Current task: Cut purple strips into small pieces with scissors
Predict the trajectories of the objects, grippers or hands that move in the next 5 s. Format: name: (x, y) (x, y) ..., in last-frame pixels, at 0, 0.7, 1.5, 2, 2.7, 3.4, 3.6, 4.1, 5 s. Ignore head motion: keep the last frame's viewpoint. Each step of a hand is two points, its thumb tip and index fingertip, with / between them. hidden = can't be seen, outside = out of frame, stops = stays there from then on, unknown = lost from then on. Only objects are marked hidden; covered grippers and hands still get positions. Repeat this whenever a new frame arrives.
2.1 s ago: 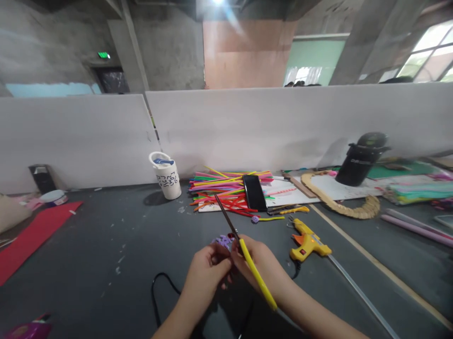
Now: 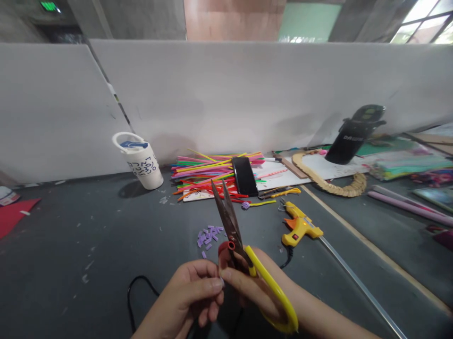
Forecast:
scissors with red and yellow handles: (241, 252) (230, 249) (221, 281) stops
small purple strip: (222, 281) (197, 244) (187, 251) (187, 254) (190, 252) stops
left hand: (226, 280)/(223, 289) (200, 247)/(197, 247) (191, 256)/(189, 256) (192, 259)/(188, 260) (193, 259)/(191, 258) (195, 260)/(192, 261) (195, 261)/(192, 262) (194, 258)/(193, 259) (195, 261)/(191, 276)
right hand: (221, 274)/(225, 279) (216, 284)/(227, 254) (200, 315)/(220, 287) (201, 326)/(222, 292) (200, 328)/(221, 292) (197, 331)/(221, 297) (199, 328)/(221, 296) (203, 320)/(223, 296) (201, 326)/(220, 293)

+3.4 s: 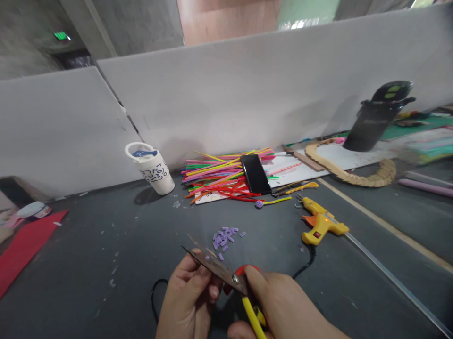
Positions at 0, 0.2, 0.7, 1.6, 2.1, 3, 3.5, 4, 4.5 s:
scissors with red and yellow handles: (241, 287) (241, 288) (241, 287) (240, 286) (241, 286) (242, 283) (241, 282) (246, 273) (265, 261)
small purple strip: (207, 257) (207, 258) (207, 257) (209, 257) (209, 255) hidden hidden (206, 257) (237, 274)
left hand: (213, 265)/(210, 266) (213, 266)/(210, 266) (212, 263)/(211, 263) (213, 266)/(211, 281) (213, 266)/(213, 277) (215, 263)/(214, 262) (217, 262)/(213, 260) (214, 258)/(211, 261) (239, 275)/(236, 284)
right hand: (222, 336)/(242, 301) (224, 332)/(243, 300) (226, 325)/(245, 300) (225, 330)/(242, 297) (228, 327)/(242, 297) (230, 323)/(248, 294) (232, 318)/(247, 292) (236, 295)/(250, 291) (250, 281)/(248, 281)

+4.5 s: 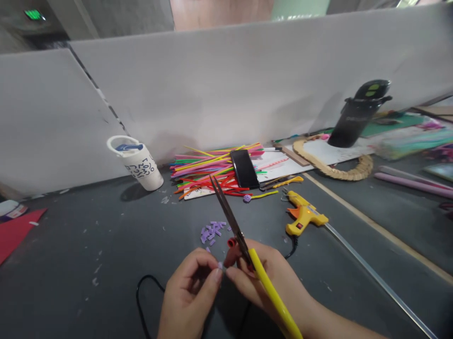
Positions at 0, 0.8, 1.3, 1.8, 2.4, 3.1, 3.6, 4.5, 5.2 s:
scissors with red and yellow handles: (247, 252) (246, 255) (243, 253) (242, 225) (231, 242) (230, 246) (211, 243) (242, 236) (248, 232)
small purple strip: (220, 266) (228, 274) (218, 254) (209, 236) (220, 254) (211, 248) (188, 248) (214, 256) hidden
left hand: (222, 267)/(219, 276) (228, 274)/(230, 282) (232, 273)/(230, 270) (210, 238)/(210, 242) (223, 258)/(222, 267) (209, 254)/(213, 260) (190, 253)/(188, 257) (221, 260)/(218, 256) unknown
right hand: (232, 272)/(231, 272) (233, 267)/(236, 277) (227, 263)/(231, 272) (246, 220)/(234, 266) (234, 227)/(233, 288) (257, 309)/(233, 295) (241, 257)/(246, 259) (239, 230)/(243, 246) (247, 226)/(249, 241)

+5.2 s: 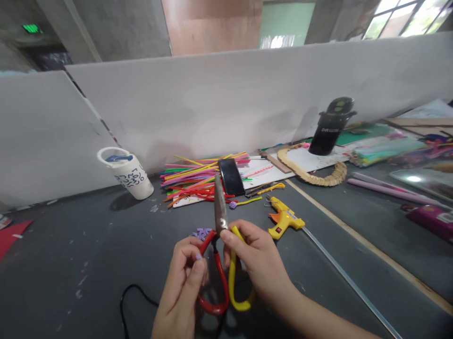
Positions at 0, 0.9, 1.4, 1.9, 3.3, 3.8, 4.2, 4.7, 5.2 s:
scissors with red and yellow handles: (223, 236) (218, 238) (219, 237) (221, 237) (228, 240) (223, 239) (223, 230) (233, 222) (203, 231)
small purple strip: hidden (206, 259) (202, 272) (210, 268) (240, 311) (204, 269) (205, 267) (188, 248) (184, 257)
right hand: (221, 231)/(224, 245) (215, 233)/(223, 247) (218, 230)/(223, 245) (217, 231)/(228, 242) (223, 231)/(236, 251) (220, 251)/(219, 244) (228, 223)/(232, 223) (237, 215)/(240, 218) (222, 250)/(214, 245)

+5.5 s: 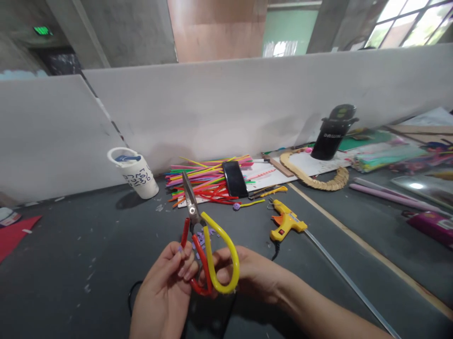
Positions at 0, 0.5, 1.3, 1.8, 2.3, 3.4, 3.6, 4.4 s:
scissors with red and yellow handles: (196, 223) (185, 223) (234, 207) (225, 249) (233, 248) (229, 252) (231, 250) (218, 275)
small purple strip: (181, 250) (177, 248) (187, 241) (194, 259) (211, 272) hidden hidden (182, 255)
left hand: (181, 252)/(178, 256) (182, 253)/(174, 255) (191, 244)/(192, 250) (198, 261)/(195, 266) (212, 273)/(210, 282) (223, 267)/(220, 272) (221, 270)/(218, 272) (184, 259)/(179, 259)
right hand: (217, 287)/(207, 279) (205, 289)/(204, 282) (224, 244)/(222, 228) (212, 275)/(225, 259) (217, 269)/(224, 261) (223, 267)/(225, 256) (220, 263)/(223, 254) (203, 314)/(220, 278)

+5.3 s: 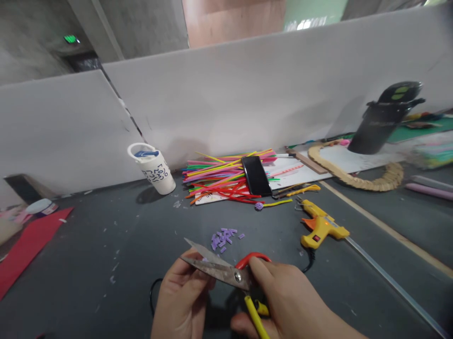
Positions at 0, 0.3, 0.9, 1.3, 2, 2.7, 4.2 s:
left hand: (213, 266)/(206, 255) (213, 266)/(207, 254) (213, 266)/(205, 255) (213, 266)/(207, 257) (216, 266)/(209, 261) (218, 266)/(211, 257) (215, 271)/(213, 268)
right hand: (230, 329)/(248, 292) (230, 320)/(249, 292) (232, 325)/(249, 294) (231, 312)/(249, 294) (230, 318)/(250, 294) (227, 325)/(249, 295) (228, 323)/(250, 297)

